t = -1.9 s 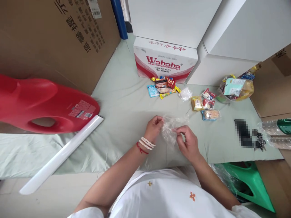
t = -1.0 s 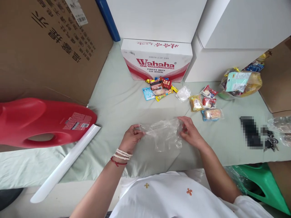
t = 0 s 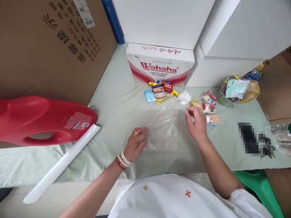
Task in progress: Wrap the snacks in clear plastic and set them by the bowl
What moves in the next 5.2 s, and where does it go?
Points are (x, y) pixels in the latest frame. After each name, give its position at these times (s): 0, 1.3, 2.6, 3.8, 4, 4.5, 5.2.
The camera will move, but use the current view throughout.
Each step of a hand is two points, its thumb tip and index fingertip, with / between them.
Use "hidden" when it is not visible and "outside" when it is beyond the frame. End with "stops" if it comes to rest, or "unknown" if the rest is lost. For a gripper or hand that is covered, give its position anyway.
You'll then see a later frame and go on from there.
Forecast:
clear plastic sheet: (161, 130) (150, 132) (150, 132) (156, 134) (155, 131) (153, 125) (153, 125)
brown snack packet: (158, 89) (161, 86) (154, 135) (154, 135) (154, 135) (154, 135) hidden
red snack packet: (168, 87) hidden (169, 112) (161, 134) (161, 134) (161, 134) (165, 132)
left hand: (144, 140)/(147, 142) (147, 140)/(147, 127) (145, 136)/(147, 126) (140, 156)/(143, 154) (139, 146)/(141, 147) (130, 136)/(133, 131) (159, 135)/(164, 131)
right hand: (184, 115)/(181, 112) (166, 83)/(164, 82) (172, 116)/(170, 106) (175, 157)/(171, 150) (176, 148)/(174, 149) (170, 126)/(170, 129) (166, 113)/(167, 107)

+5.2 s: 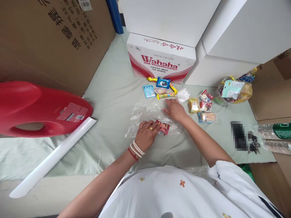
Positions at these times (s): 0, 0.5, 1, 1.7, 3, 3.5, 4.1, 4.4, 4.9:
clear plastic sheet: (152, 120) (144, 121) (150, 127) (159, 128) (165, 130) (155, 128) (161, 126) (159, 128) (158, 129)
red snack packet: (163, 127) (160, 126) (159, 127) (159, 126) (164, 129) (155, 127) (161, 127) (159, 128) (158, 128)
left hand: (157, 130)/(162, 127) (156, 131)/(159, 129) (132, 110)/(132, 106) (157, 124)/(155, 124) (162, 127)/(163, 125) (150, 125)/(150, 119) (157, 128)/(160, 123) (157, 137)/(155, 126) (160, 133)/(153, 125)
right hand: (164, 109)/(166, 103) (163, 129)/(157, 127) (163, 137)/(152, 133) (160, 136)/(151, 137) (170, 131)/(170, 130) (161, 122)/(160, 124) (163, 125)/(162, 125) (163, 127)/(163, 125) (165, 128)/(160, 125)

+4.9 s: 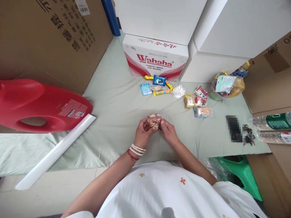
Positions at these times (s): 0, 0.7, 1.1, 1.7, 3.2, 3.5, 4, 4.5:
clear plastic sheet: (154, 122) (196, 106) (211, 100) stops
red snack packet: (154, 122) (196, 106) (211, 100) stops
clear plastic sheet: (179, 91) (179, 91) (179, 91) (179, 92) (159, 126) (161, 130) (164, 122) (166, 124)
left hand: (157, 127)/(150, 120) (149, 132)/(146, 128) (136, 136)/(133, 133) (126, 146)/(127, 146) (163, 130)/(160, 133) (165, 135)/(162, 137) (152, 124)/(151, 126) (160, 131)/(159, 132)

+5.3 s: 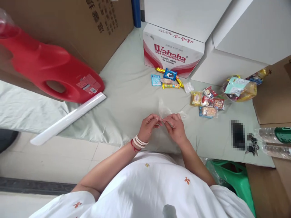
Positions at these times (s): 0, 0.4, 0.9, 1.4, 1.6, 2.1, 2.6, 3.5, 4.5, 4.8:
clear plastic sheet: (169, 113) (174, 116) (174, 119) (167, 121) (165, 119) (172, 116) (161, 115) (164, 113) (170, 117) (164, 115)
left hand: (159, 116)/(160, 120) (163, 117)/(159, 119) (164, 122)/(160, 124) (160, 119)/(158, 122) (158, 118)/(157, 119) (165, 121)/(164, 121) (144, 108)/(141, 110) (138, 113)/(136, 104) (154, 119)/(156, 111) (155, 123)/(156, 110)
right hand: (164, 121)/(160, 121) (164, 124)/(159, 124) (166, 126)/(164, 125) (167, 128)/(166, 128) (168, 129)/(167, 129) (167, 123)/(167, 124) (183, 120)/(183, 122) (184, 119)/(185, 121) (193, 116)/(192, 115) (175, 122)/(173, 112)

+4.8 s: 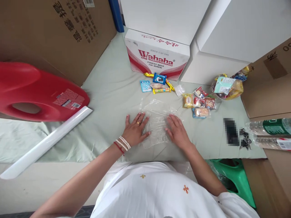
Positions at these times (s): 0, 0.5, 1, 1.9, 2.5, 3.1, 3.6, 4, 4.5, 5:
yellow snack bars: (162, 90) (162, 90) (162, 90) (169, 93) (145, 74) (154, 75) (177, 69) (190, 109) (182, 110) (163, 129)
left hand: (149, 131)/(149, 117) (142, 134)/(144, 122) (141, 132)/(144, 121) (141, 132)/(144, 121) (142, 133)/(144, 122) (142, 133)/(144, 121) (142, 136)/(143, 121) (138, 140)/(140, 123) (140, 130)/(145, 120) (143, 133)/(143, 120)
right hand: (169, 128)/(167, 118) (175, 106)/(172, 107) (169, 83)/(169, 82) (173, 96)/(172, 93) (150, 74)/(149, 73) (158, 79)/(159, 77) (168, 79)/(170, 75) (183, 111)/(185, 110) (179, 111)/(180, 110) (169, 135)/(165, 129)

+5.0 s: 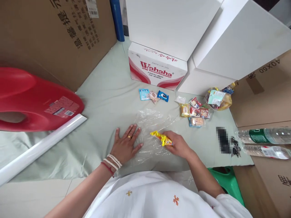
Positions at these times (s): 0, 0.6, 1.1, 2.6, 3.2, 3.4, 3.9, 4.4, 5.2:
clear plastic sheet: (154, 134) (154, 134) (154, 134) (156, 137) (154, 126) (152, 125) (155, 125) (151, 127) (156, 133)
yellow snack bars: (162, 139) (160, 132) (153, 127) (158, 133) (158, 133) (158, 133) (158, 133) (159, 132) (152, 132)
left hand: (141, 143)/(142, 129) (142, 143)/(140, 128) (142, 144)/(140, 128) (133, 160)/(138, 159) (134, 127)/(135, 125) (134, 135)/(138, 129) (155, 141)/(160, 131) (154, 140)/(160, 130) (136, 121)/(132, 116)
right hand: (168, 145)/(164, 139) (164, 137)/(162, 131) (156, 131)/(156, 121) (172, 157)/(169, 156) (171, 130)/(169, 131) (170, 130)/(168, 131) (168, 120)/(168, 118) (161, 122)/(158, 123) (156, 141)/(146, 138)

